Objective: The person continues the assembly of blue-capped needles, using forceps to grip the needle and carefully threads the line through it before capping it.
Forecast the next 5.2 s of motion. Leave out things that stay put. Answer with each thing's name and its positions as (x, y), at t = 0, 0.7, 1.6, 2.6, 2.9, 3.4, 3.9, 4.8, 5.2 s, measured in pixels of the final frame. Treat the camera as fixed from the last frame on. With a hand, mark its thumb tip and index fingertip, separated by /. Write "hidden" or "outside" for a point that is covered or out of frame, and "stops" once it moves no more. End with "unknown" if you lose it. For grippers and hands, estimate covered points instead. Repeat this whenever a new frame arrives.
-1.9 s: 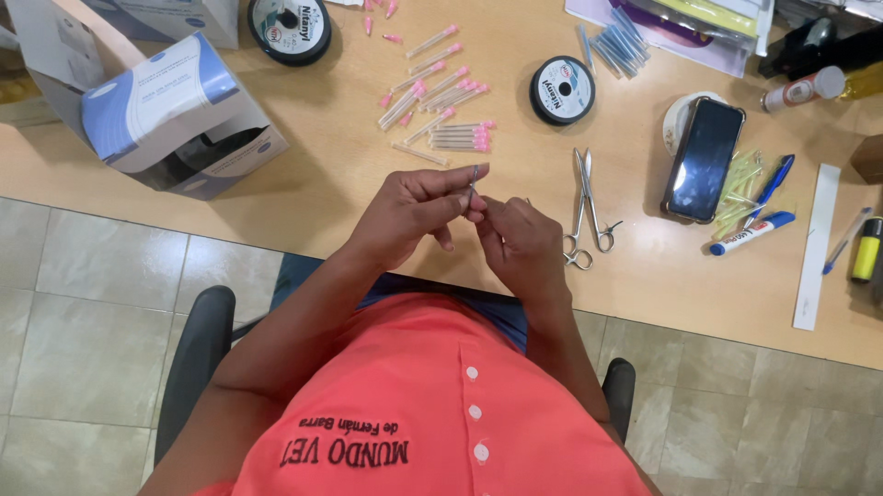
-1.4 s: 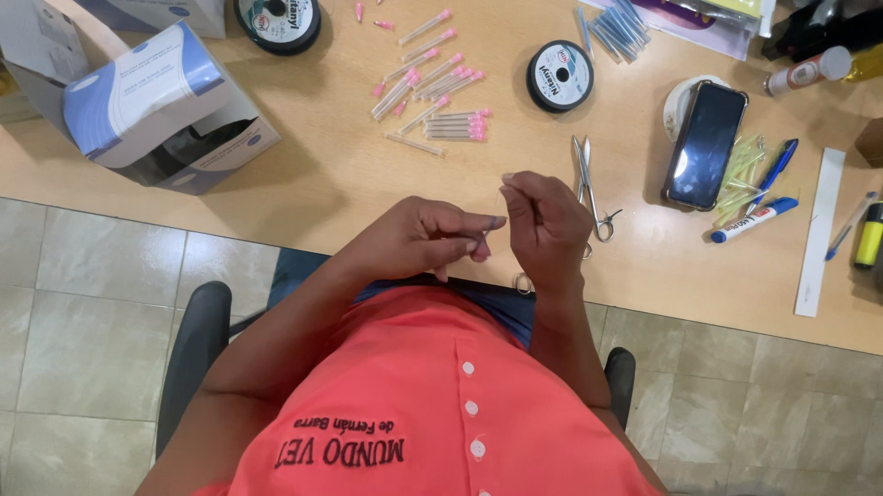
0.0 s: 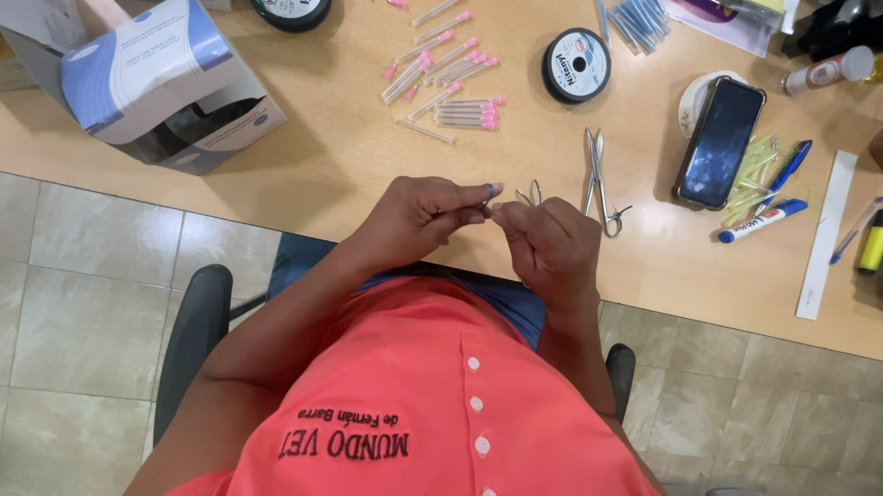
clear plastic needle cap: (426, 131) (426, 131) (426, 131) (426, 131) (426, 131) hidden hidden (458, 167) (463, 171)
needle with coiled blue line: (490, 197) (476, 207) (476, 215) (453, 189) (447, 182) (472, 152) (473, 155) (477, 165) (473, 171)
left hand: (482, 216)/(493, 189) (473, 225)/(485, 208) (466, 223)/(467, 200) (449, 197)/(448, 209) (443, 189)/(446, 191) (440, 146)/(443, 133) (456, 155)/(456, 135) (443, 165)/(470, 148) (447, 170)/(476, 154)
right hand: (501, 210)/(500, 214) (492, 211)/(500, 161) (481, 204)/(486, 203) (433, 219)/(432, 181) (449, 195)/(446, 180) (477, 153)/(479, 154) (481, 151)/(479, 151) (484, 162)/(486, 162) (483, 171)/(483, 171)

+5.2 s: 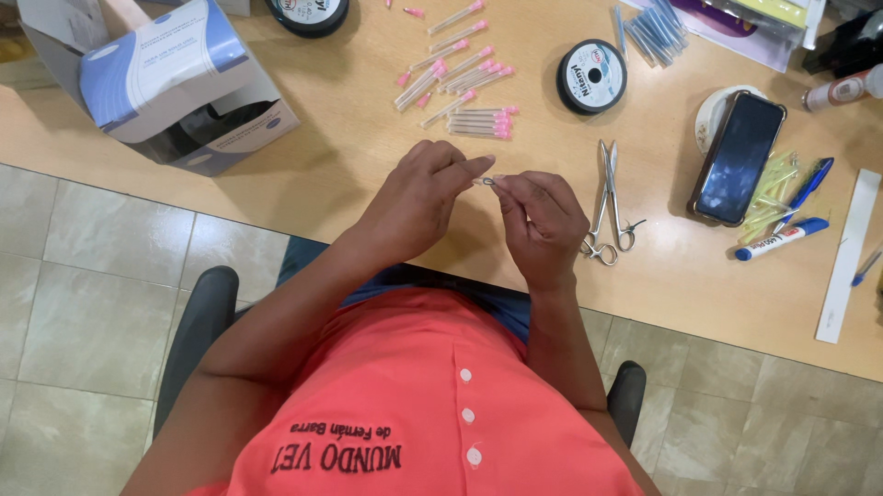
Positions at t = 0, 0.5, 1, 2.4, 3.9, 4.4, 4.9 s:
clear plastic needle cap: (477, 180) (480, 184) (484, 191) (485, 218) (495, 211) stops
needle with coiled blue line: (488, 180) (487, 185) (489, 191) (495, 220) stops
left hand: (462, 179)/(491, 164) (469, 181)/(494, 167) (470, 189)/(491, 186) (479, 213)/(485, 211) (494, 211)/(496, 208) (490, 218)/(494, 216) (491, 218)/(496, 215)
right hand: (498, 181)/(498, 181) (496, 182)/(495, 183) (489, 195)/(495, 184) (484, 225)/(497, 208) (482, 222)/(498, 194) (497, 229)/(508, 209) (500, 220)/(515, 199)

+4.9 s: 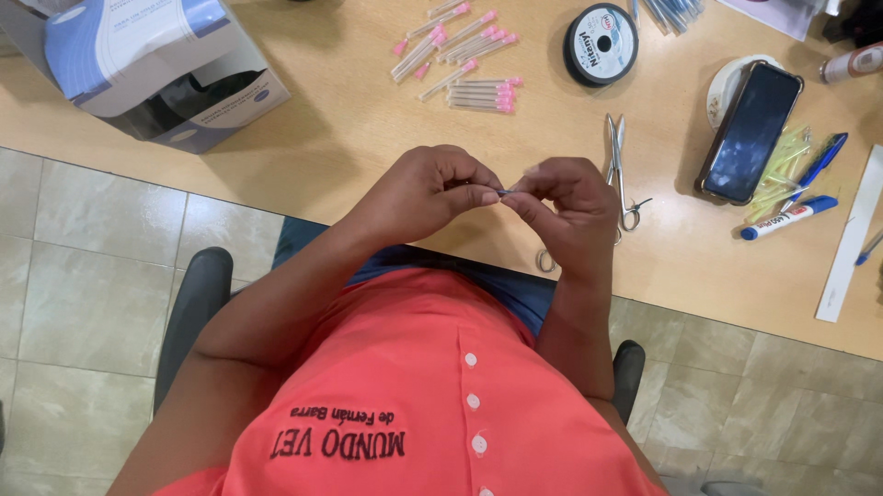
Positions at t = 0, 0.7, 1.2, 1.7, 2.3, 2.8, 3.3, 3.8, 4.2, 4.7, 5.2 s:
clear plastic needle cap: (498, 194) (497, 197) (497, 198) (499, 203) (514, 192) (484, 168) outside outside stops
needle with coiled blue line: (504, 193) (500, 197) (498, 198) (502, 203) (516, 192) (484, 168) outside outside stops
capped needle with pink hub: hidden hidden hidden hidden hidden hidden hidden hidden (492, 95) (495, 131) (499, 138)
left hand: (495, 195)/(500, 192) (497, 198)/(502, 196) (490, 199)/(502, 177) (494, 202)/(497, 177) (503, 188)/(501, 171) (475, 167)/(470, 144) (429, 141)/(428, 115) (435, 127)/(441, 115) (469, 127)/(468, 123) (476, 137)/(472, 137) (484, 182)/(486, 184)
right hand: (505, 197)/(521, 175) (501, 199)/(507, 196) (507, 196)/(511, 203) (501, 210)/(511, 200) (515, 195)/(532, 192) (486, 185)/(490, 168) (560, 4)/(556, 5) outside (496, 133)/(494, 122) (496, 157)/(493, 150) (491, 183)/(502, 186)

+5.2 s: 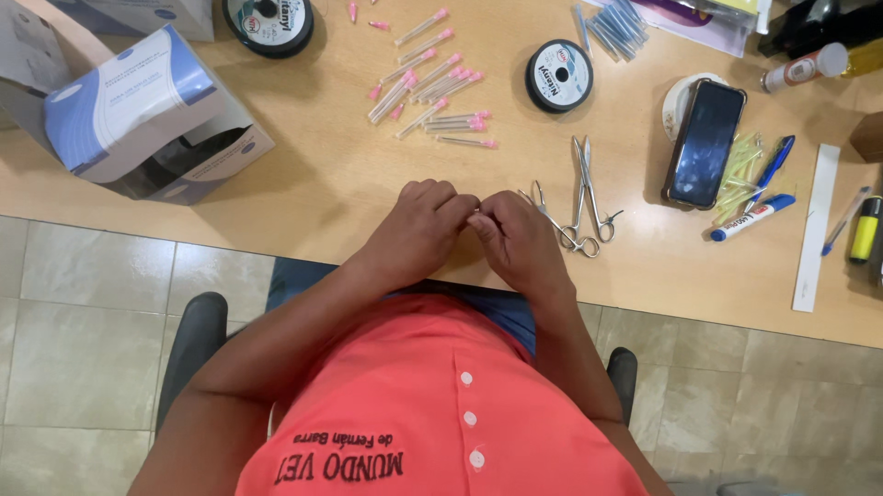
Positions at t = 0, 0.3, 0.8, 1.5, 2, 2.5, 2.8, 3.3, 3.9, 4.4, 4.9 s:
black spool of nylon line: (559, 76) (559, 76) (559, 76) (553, 74) (557, 75) (545, 172) (558, 197) (503, 227) (510, 226) (515, 217) (482, 222)
capped needle with pink hub: (468, 185) (471, 189) (475, 197) (446, 172) stops
length of thin nylon line: hidden hidden hidden hidden hidden hidden hidden (426, 193) (448, 205) (438, 189) (500, 113)
left hand: (464, 216)/(466, 217) (461, 223)/(462, 233) (461, 192)/(471, 188) (449, 166)/(443, 169) (482, 195)/(474, 155) (499, 200)/(502, 176) (466, 194)/(477, 192) (354, 170)/(382, 167) (447, 237)/(434, 206) (422, 182)/(417, 181) (437, 186)/(441, 194)
right hand: (470, 217)/(481, 218) (474, 215)/(483, 232) (478, 199)/(487, 193) (528, 98)/(581, 37) (529, 97)/(587, 36) (568, 178)/(544, 124) (603, 205)/(546, 134) (512, 229)/(517, 198) (512, 226)/(539, 191) (523, 217)/(560, 184) (486, 229)/(514, 192)

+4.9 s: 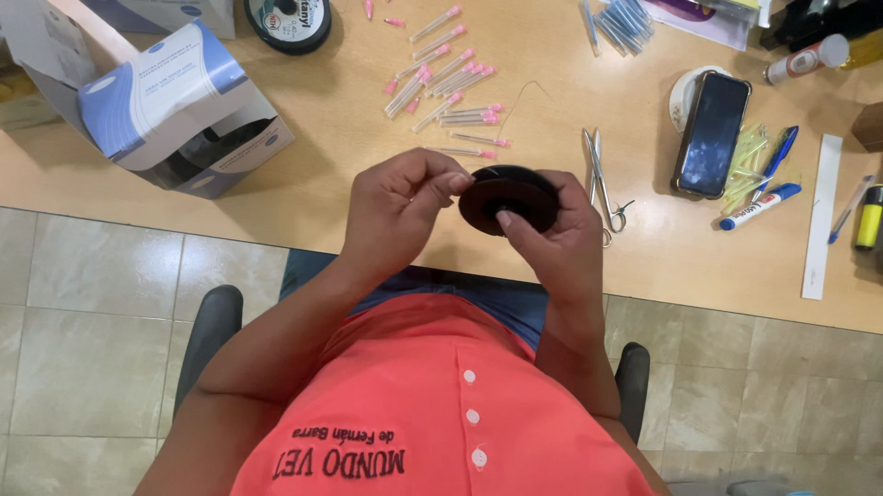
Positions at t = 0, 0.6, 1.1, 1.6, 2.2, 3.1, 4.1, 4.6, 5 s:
black spool of nylon line: (508, 200) (620, 159) (571, 159) (591, 156) (671, 165) (606, 159) (629, 131) (568, 99) (553, 98)
length of thin nylon line: (521, 96) (525, 179) (527, 230) (538, 194) (538, 178) (537, 155) (506, 171) stops
left hand: (459, 169)/(463, 177) (45, 171)/(94, 146) (538, 206)/(518, 122) (534, 192)/(520, 188) (374, 97)/(386, 111) (521, 192)/(504, 132) (477, 151)/(478, 150) (463, 151)/(465, 160) (467, 148)/(469, 157)
right hand: (504, 214)/(531, 178) (613, 171)/(640, 143) (564, 160)/(591, 148) (586, 161)/(620, 149) (660, 176)/(689, 156) (596, 170)/(642, 152) (625, 139)/(665, 125) (563, 99)/(596, 91) (585, 124)/(613, 114)

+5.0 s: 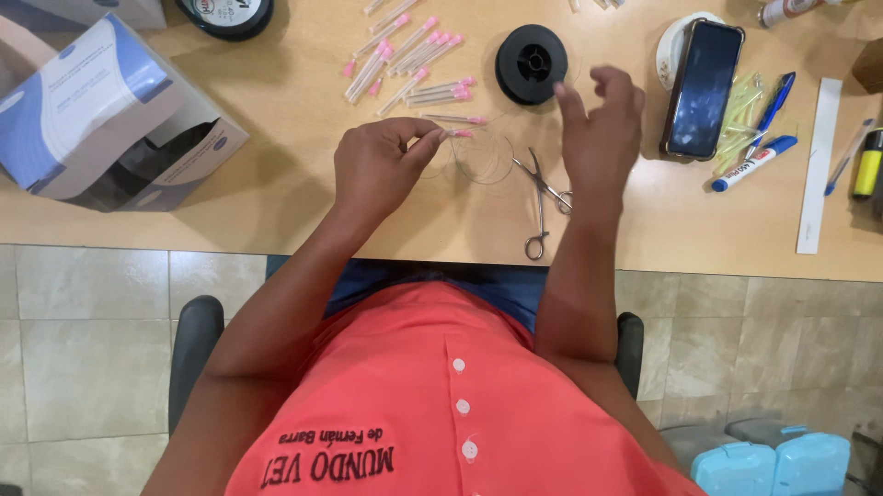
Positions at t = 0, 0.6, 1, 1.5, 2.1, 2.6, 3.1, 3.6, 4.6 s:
steel scissors: hidden (583, 149) (598, 143) (596, 132) (492, 200) (481, 184) (476, 177) (515, 150) (601, 133)
length of thin nylon line: (480, 154) (487, 149) (491, 151) (485, 150) (484, 149) (485, 152) (482, 151) (474, 156) (399, 144)
left hand: (437, 131)/(441, 140) (450, 130)/(451, 128) (455, 136)/(451, 136) (452, 136)/(452, 134) (445, 130)/(445, 126) (446, 131)/(446, 126) (443, 130)/(444, 135) (443, 125)/(445, 121) (369, 73)/(373, 70)
right hand: (564, 92)/(593, 78) (578, 189)/(604, 168) (589, 181)/(603, 179) (602, 180)/(613, 166) (511, 245)/(493, 240) (479, 229)/(483, 234) (486, 218)/(486, 221) (508, 207)/(529, 187) (490, 204)/(485, 201)

